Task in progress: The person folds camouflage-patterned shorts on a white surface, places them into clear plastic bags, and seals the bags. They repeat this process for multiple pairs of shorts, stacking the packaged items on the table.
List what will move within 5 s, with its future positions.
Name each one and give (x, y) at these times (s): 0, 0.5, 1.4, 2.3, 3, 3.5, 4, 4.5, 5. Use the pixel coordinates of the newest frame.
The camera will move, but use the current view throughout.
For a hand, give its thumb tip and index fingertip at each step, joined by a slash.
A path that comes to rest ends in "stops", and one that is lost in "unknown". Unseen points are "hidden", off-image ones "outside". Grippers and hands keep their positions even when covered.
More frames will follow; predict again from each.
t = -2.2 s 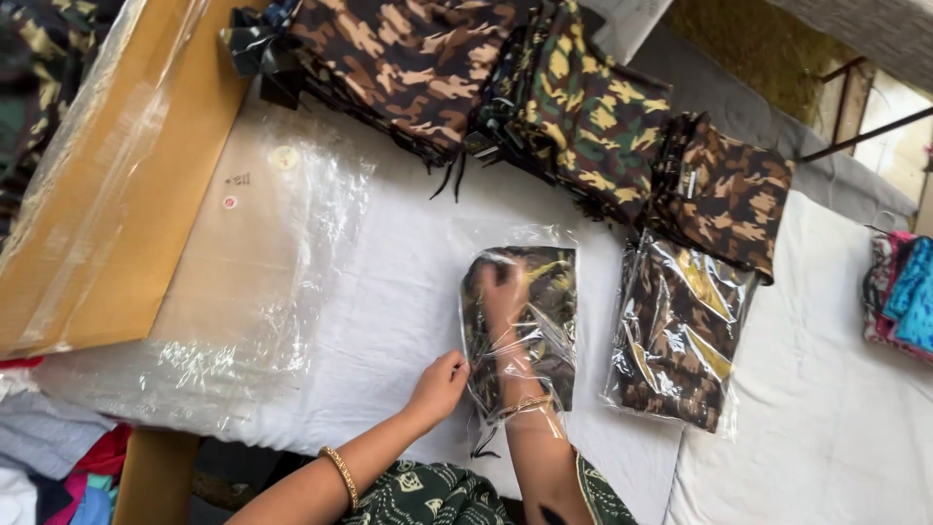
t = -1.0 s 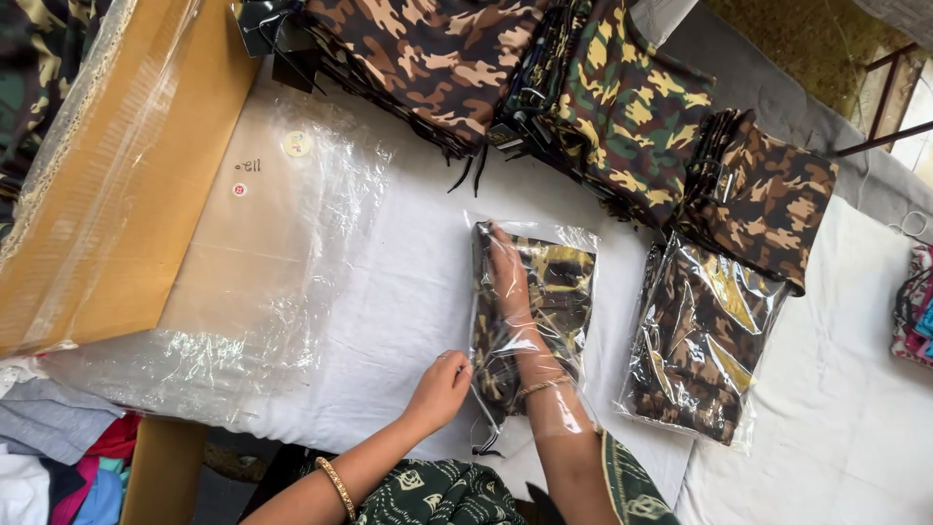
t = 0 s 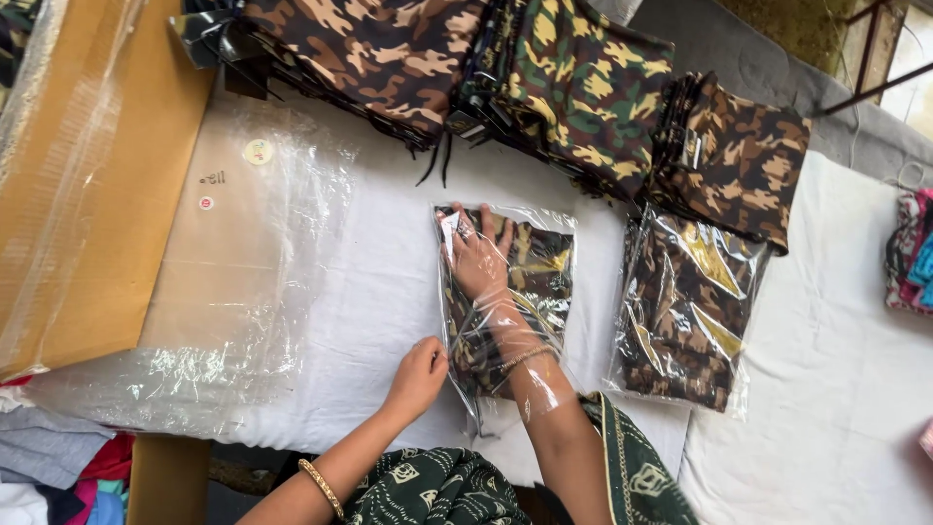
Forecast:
green camouflage shorts: (504, 300) (496, 307) (499, 287) (488, 258) (478, 249) (464, 248) (463, 271) (473, 297) (477, 297)
clear plastic bag: (504, 309) (498, 318) (501, 305) (487, 277) (476, 264) (459, 263) (461, 279) (472, 304) (476, 304)
left hand: (443, 356)/(438, 356) (442, 361)/(437, 363) (425, 323)/(436, 323) (429, 270)/(424, 258) (442, 323)/(428, 324) (414, 335)/(404, 319) (481, 276)/(485, 236) (478, 260)/(475, 218) (482, 254)/(476, 211)
right hand: (443, 244)/(442, 213) (508, 277)/(536, 246) (462, 345)/(455, 312) (503, 349)/(520, 319) (477, 379)/(496, 344) (499, 318)/(519, 282) (492, 266)/(512, 233) (501, 259)/(525, 227) (502, 258)/(526, 224)

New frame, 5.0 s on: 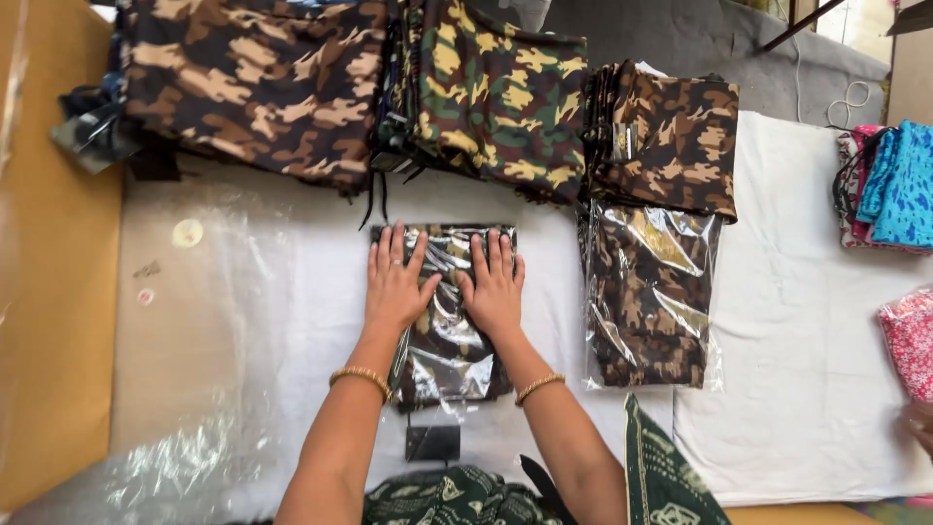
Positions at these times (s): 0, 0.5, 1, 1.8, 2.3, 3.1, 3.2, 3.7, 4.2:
green camouflage shorts: (449, 314) (440, 302) (440, 299) (472, 269) (459, 294) (471, 271) (469, 269) (468, 268) (458, 273)
clear plastic bag: (449, 321) (440, 312) (439, 310) (469, 287) (457, 313) (468, 283) (467, 281) (465, 280) (457, 283)
left hand: (439, 274)/(423, 232) (432, 380)/(430, 341) (440, 371)/(416, 330) (420, 391)/(400, 331) (388, 396)/(404, 347) (425, 358)/(462, 340) (442, 344)/(461, 327) (458, 331)/(455, 324) (434, 329)/(449, 308)
right hand: (460, 273)/(476, 235) (460, 378)/(467, 342) (438, 401)/(458, 354) (572, 383)/(565, 376) (502, 393)/(499, 388) (499, 426)/(499, 416) (479, 434)/(481, 431) (480, 428)/(478, 421) (446, 392)/(436, 373)

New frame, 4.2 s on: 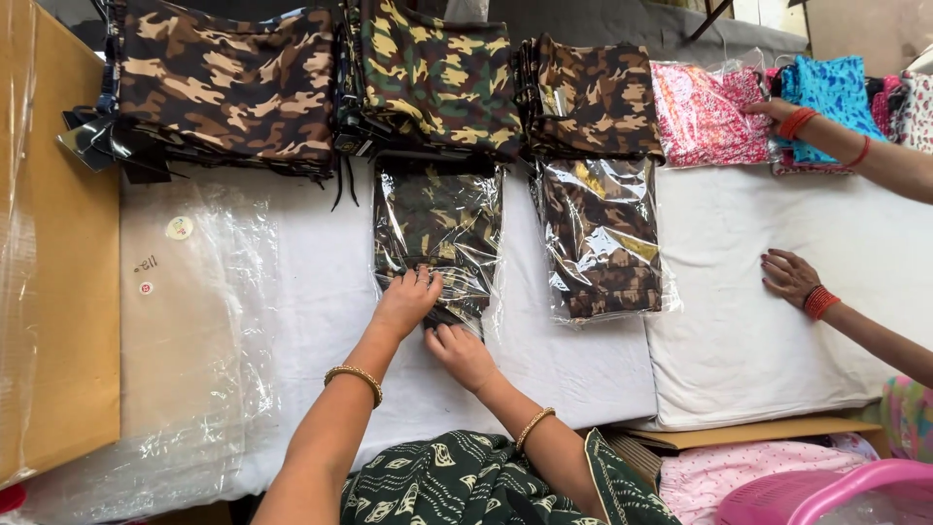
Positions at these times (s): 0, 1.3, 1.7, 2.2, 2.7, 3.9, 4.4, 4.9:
green camouflage shorts: (437, 238) (439, 235) (443, 247) (443, 251) (441, 243) (460, 264) (612, 241) (582, 248)
clear plastic bag: (437, 246) (438, 247) (444, 249) (443, 252) (441, 246) (460, 267) (612, 244) (582, 250)
left hand: (423, 292)/(434, 271) (380, 317)/(385, 314) (380, 292)/(375, 303) (388, 296)/(376, 280) (436, 303)/(448, 283) (464, 334)/(469, 337) (510, 290)/(510, 281) (564, 311)/(566, 273)
right hand: (441, 344)/(429, 328) (497, 326)/(490, 318) (500, 299)/(502, 314) (499, 296)/(503, 311) (506, 287)/(503, 302) (484, 304)/(498, 289) (659, 283)/(664, 269) (857, 311)/(816, 298)

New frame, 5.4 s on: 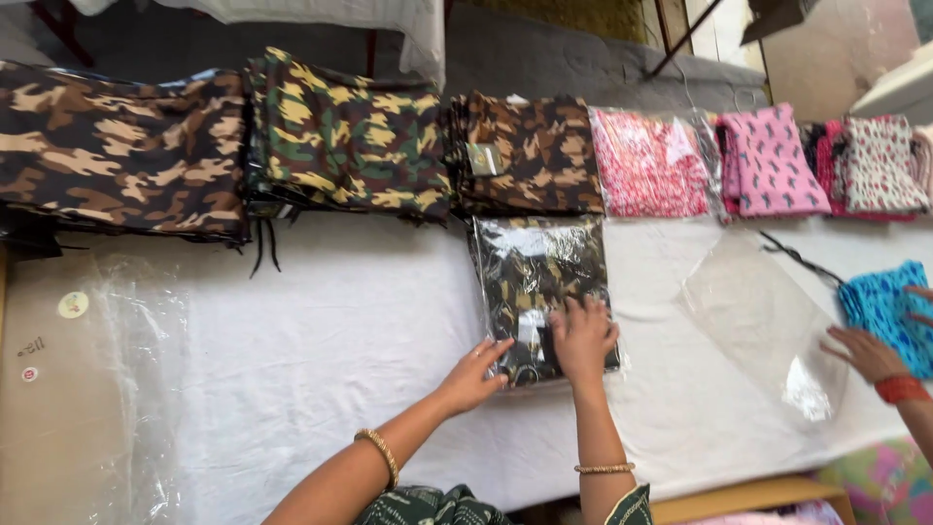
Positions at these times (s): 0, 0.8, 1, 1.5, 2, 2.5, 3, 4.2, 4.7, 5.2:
green camouflage shorts: (544, 296) (548, 298) (548, 298) (548, 298) (548, 298) (548, 298) (548, 298) (548, 298) (515, 275) (536, 241)
clear plastic bag: (544, 299) (547, 298) (547, 298) (547, 298) (547, 298) (547, 298) (547, 298) (547, 298) (515, 275) (536, 241)
stack of bagged camouflage shorts: (542, 309) (542, 309) (542, 309) (542, 309) (542, 309) (542, 309) (542, 309) (542, 309) (512, 283) (531, 251)
stack of folded camouflage shorts: (522, 157) (522, 157) (525, 143) (541, 87) (359, 229) (77, 63) (90, 115) (108, 103) stops
brown camouflage shorts: (531, 152) (531, 152) (532, 135) (549, 69) (366, 207) (85, 42) (117, 101) (136, 102) stops
left hand: (504, 376)/(508, 335) (454, 418)/(464, 347) (456, 418)/(465, 348) (465, 406)/(472, 342) (430, 295)/(449, 261) (90, 162)/(118, 146) outside (264, 226)/(228, 192) (467, 317)/(448, 300) (475, 261)/(475, 247)
right hand: (651, 322)/(651, 303) (583, 166)/(585, 174) (577, 158)/(573, 166) (598, 105)/(599, 81) (449, 221)/(446, 193) (188, 120)/(215, 98) (226, 156)/(236, 152) (587, 303)/(610, 290) (555, 306)/(564, 309) (552, 280)/(558, 263)

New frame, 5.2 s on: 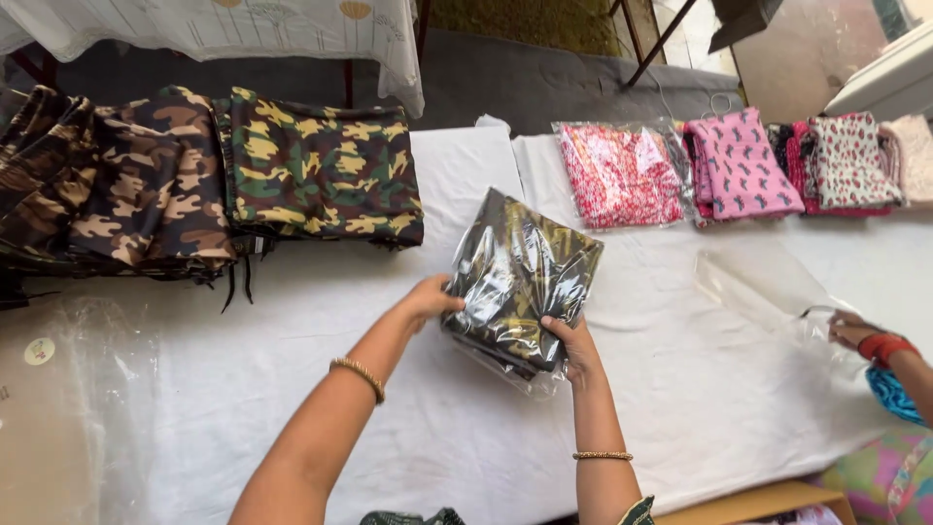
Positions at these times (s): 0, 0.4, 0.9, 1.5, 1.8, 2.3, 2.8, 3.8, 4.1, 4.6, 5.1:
green camouflage shorts: (525, 280) (527, 159) (505, 157) (488, 156) (490, 170) stops
clear plastic bag: (525, 280) (527, 159) (505, 156) (488, 156) (490, 170) stops
stack of bagged camouflage shorts: (520, 292) (524, 171) (499, 165) (488, 163) (490, 177) stops
clear plastic bag: hidden hidden hidden hidden hidden (109, 440) (91, 449) (342, 358) (310, 397) (318, 362) (303, 359)
left hand: (465, 303)/(464, 287) (456, 181)/(444, 143) (337, 387)/(338, 357) (338, 387)/(340, 353) (346, 381)/(342, 348) (187, 379)/(137, 363) (132, 410)/(139, 408) (326, 391)/(333, 366) (258, 390)/(244, 368) (330, 437)/(343, 424) (329, 470)/(341, 452)
right hand: (544, 319)/(548, 299) (519, 220)/(542, 205) (489, 204)/(507, 195) (499, 203)/(523, 209) (459, 282)/(475, 263) (371, 451)/(357, 420) (354, 438)/(353, 409) (312, 462)/(315, 411) (331, 486)/(325, 440) (366, 440)/(370, 425) (312, 410)/(307, 374)

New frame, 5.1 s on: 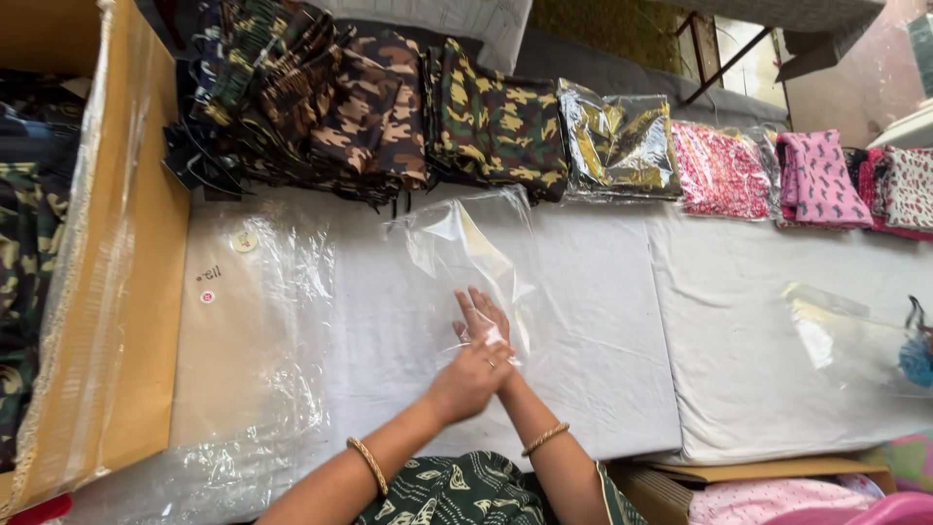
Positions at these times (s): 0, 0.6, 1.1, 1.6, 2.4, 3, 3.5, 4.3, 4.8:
brown camouflage shorts: (353, 105) (353, 105) (353, 105) (349, 96) (394, 118) (378, 101) (480, 261) (437, 329) (434, 330)
clear plastic bag: (466, 277) (463, 296) (454, 297) stops
left hand: (493, 369)/(503, 355) (456, 353)/(462, 340) (462, 381)/(472, 343) (463, 379)/(472, 342) (401, 244)/(403, 232) (311, 118)/(299, 105) (357, 296)/(352, 275) (350, 350)/(333, 331) (362, 325)/(333, 308)
right hand: (461, 325)/(461, 293) (451, 400)/(443, 378) (400, 151)/(405, 142) (369, 112)/(376, 98) (449, 133)/(455, 114) (478, 147)/(484, 127) (623, 288)/(619, 272) (407, 350)/(399, 315) (510, 337)/(516, 322)

